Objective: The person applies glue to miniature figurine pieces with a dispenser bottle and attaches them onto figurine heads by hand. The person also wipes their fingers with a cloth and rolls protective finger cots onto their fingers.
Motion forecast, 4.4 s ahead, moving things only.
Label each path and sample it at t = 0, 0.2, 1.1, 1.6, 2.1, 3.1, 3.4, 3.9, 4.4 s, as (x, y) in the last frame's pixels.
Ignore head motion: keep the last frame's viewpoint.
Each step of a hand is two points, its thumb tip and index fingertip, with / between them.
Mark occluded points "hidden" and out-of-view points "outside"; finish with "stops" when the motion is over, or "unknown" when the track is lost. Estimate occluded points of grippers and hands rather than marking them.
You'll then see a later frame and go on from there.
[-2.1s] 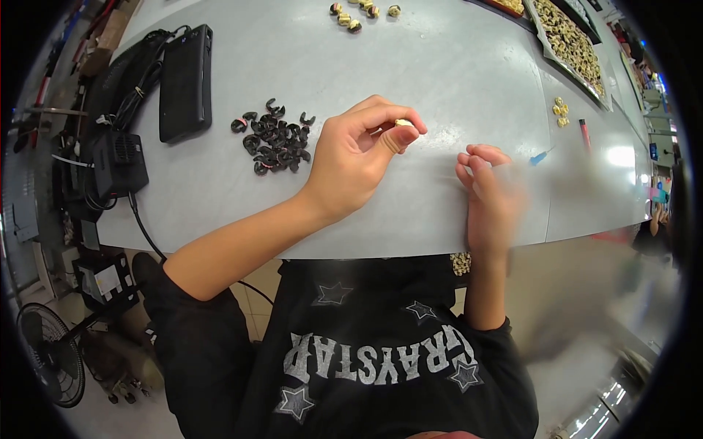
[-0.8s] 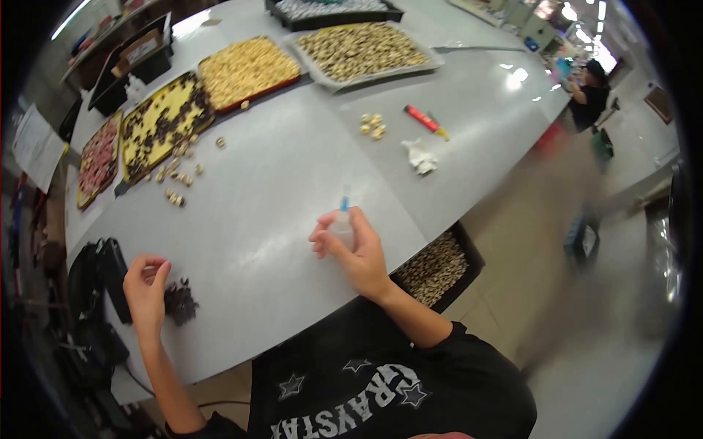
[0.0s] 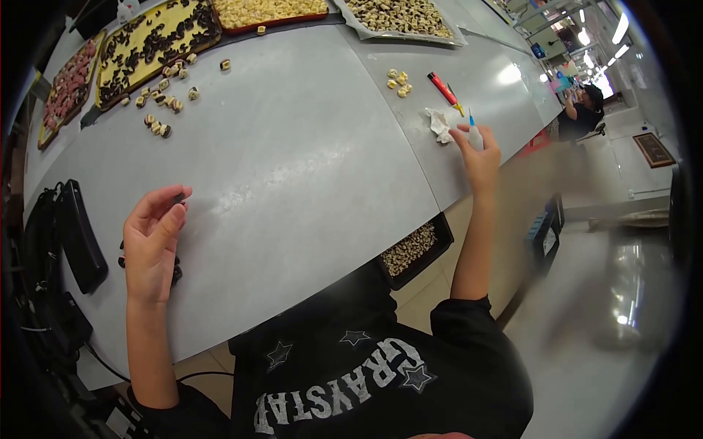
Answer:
glue bottle with blue needle tip: (476, 137) (465, 148) (486, 132) (482, 99) (482, 108) (414, 41) (413, 45) (388, 51) (346, 28)
black C-shaped figurine hair piece: (180, 199) (181, 197) (168, 187) (171, 193) (163, 188) (172, 189) (171, 192) (167, 192) (175, 192)
crumpled white wiping cloth: (439, 126) (439, 126) (457, 130) (443, 96) (419, 88) (409, 64) (408, 66) hidden hidden
small white wad: hidden hidden hidden hidden hidden hidden hidden (373, 63) (338, 42)
left hand: (179, 209)/(180, 189) (177, 208)/(178, 188) (157, 198)/(167, 178) (161, 203)/(173, 185) (150, 197)/(162, 179) (158, 193)/(173, 182) (156, 195)/(172, 186) (153, 196)/(167, 185) (175, 201)/(176, 183)
right hand: (452, 130)/(461, 125) (446, 144)/(454, 139) (469, 122)/(475, 121) (461, 85)/(460, 85) (451, 100)/(452, 97) (401, 51)/(408, 45) (402, 47)/(410, 40) (374, 58)/(379, 50) (335, 35)/(343, 25)

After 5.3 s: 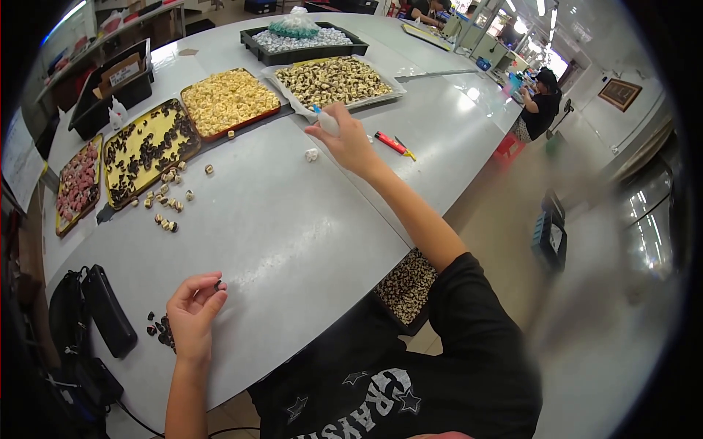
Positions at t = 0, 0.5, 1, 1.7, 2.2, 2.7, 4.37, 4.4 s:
glue bottle with blue needle tip: (327, 123) (274, 161) (267, 197) (256, 234) (253, 239) (266, 230) (374, 141) (376, 144)
black C-shaped figurine hair piece: (219, 284) (226, 289) (232, 288) (240, 300) (241, 300) (240, 299) (227, 294) (227, 295)
left hand: (221, 294)/(212, 277) (228, 300)/(219, 285) (235, 301)/(218, 283) (246, 310)/(225, 291) (248, 310)/(225, 292) (249, 310)/(225, 292) (234, 303)/(218, 290) (234, 303)/(218, 290)
right hand: (310, 134)/(320, 123) (271, 147)/(263, 146) (272, 183)/(255, 194) (257, 224)/(248, 226) (254, 233)/(247, 229) (269, 221)/(259, 221) (362, 147)/(369, 141) (361, 149)/(373, 143)

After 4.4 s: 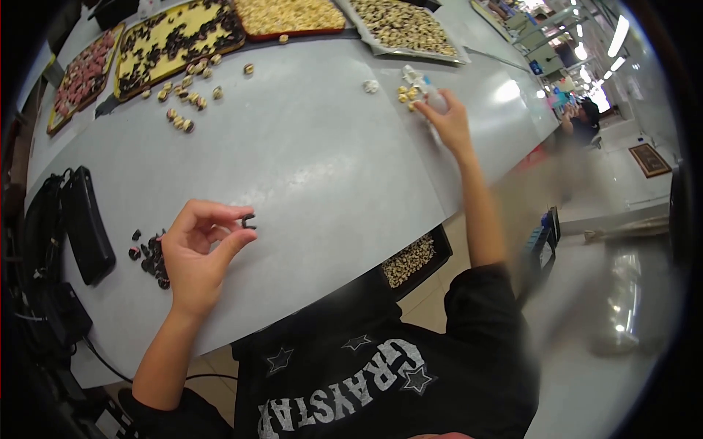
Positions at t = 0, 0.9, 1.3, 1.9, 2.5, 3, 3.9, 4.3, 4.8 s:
glue bottle with blue needle tip: (436, 100) (411, 131) (318, 205) (299, 211) (307, 199) (312, 205) (302, 210) (301, 216) (307, 223)
black C-shaped figurine hair piece: (246, 222) (239, 230) (261, 222) (258, 224) (275, 205) (275, 209) (279, 237) (266, 237) (269, 238)
cream figurine head with painted face: hidden (376, 131) (284, 214) (270, 220) (281, 209) (278, 213) (283, 231) (271, 231) (273, 232)
left hand: (252, 234)/(236, 214) (243, 239)/(230, 224) (262, 233)/(250, 217) (261, 240)/(244, 224) (265, 236)/(260, 217) (262, 233)/(258, 214) (277, 252)/(277, 226) (267, 248)/(268, 226) (272, 254)/(268, 228)
right hand: (420, 100)/(431, 98) (388, 133)/(386, 127) (295, 213)/(295, 210) (281, 220)/(279, 221) (281, 215)/(285, 189) (277, 214)/(294, 198) (288, 219)/(285, 220) (289, 233)/(290, 229) (281, 244)/(290, 228)

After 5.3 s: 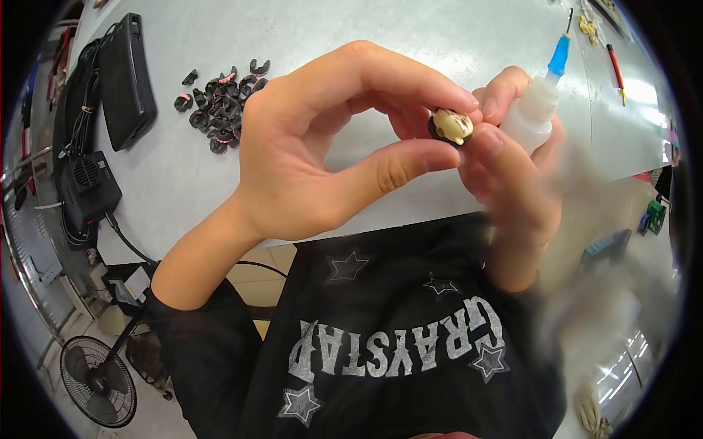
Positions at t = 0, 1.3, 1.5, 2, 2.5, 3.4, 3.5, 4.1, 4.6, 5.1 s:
glue bottle with blue needle tip: (527, 119) (521, 125) (507, 112) (511, 124) (507, 122) (521, 136) (515, 132) (523, 125) (528, 124) (525, 132)
black C-shaped figurine hair piece: (437, 130) (456, 132) (459, 133) (445, 128) (443, 137) (455, 170) (456, 174) (468, 140) (451, 117) hidden
cream figurine head with painted face: (453, 125) (458, 178) (452, 125) (443, 115) (440, 123) (454, 180) (447, 168) (449, 139) (435, 121) (438, 130)
left hand: (446, 167)/(450, 91) (361, 139)/(453, 142) (390, 124)/(450, 102) (418, 136)/(441, 84) (413, 138)/(434, 95) (436, 189)/(462, 158) (433, 186)/(453, 145) (431, 183)/(447, 109) (419, 141)/(436, 86) (414, 137)/(443, 105)
right hand: (468, 136)/(478, 110) (446, 178)/(475, 150) (455, 143)/(481, 128) (461, 125)/(472, 125) (464, 127)/(462, 118) (446, 181)/(470, 146) (447, 173)/(468, 139) (485, 149)/(473, 115) (486, 118)/(486, 89) (457, 119)/(464, 114)

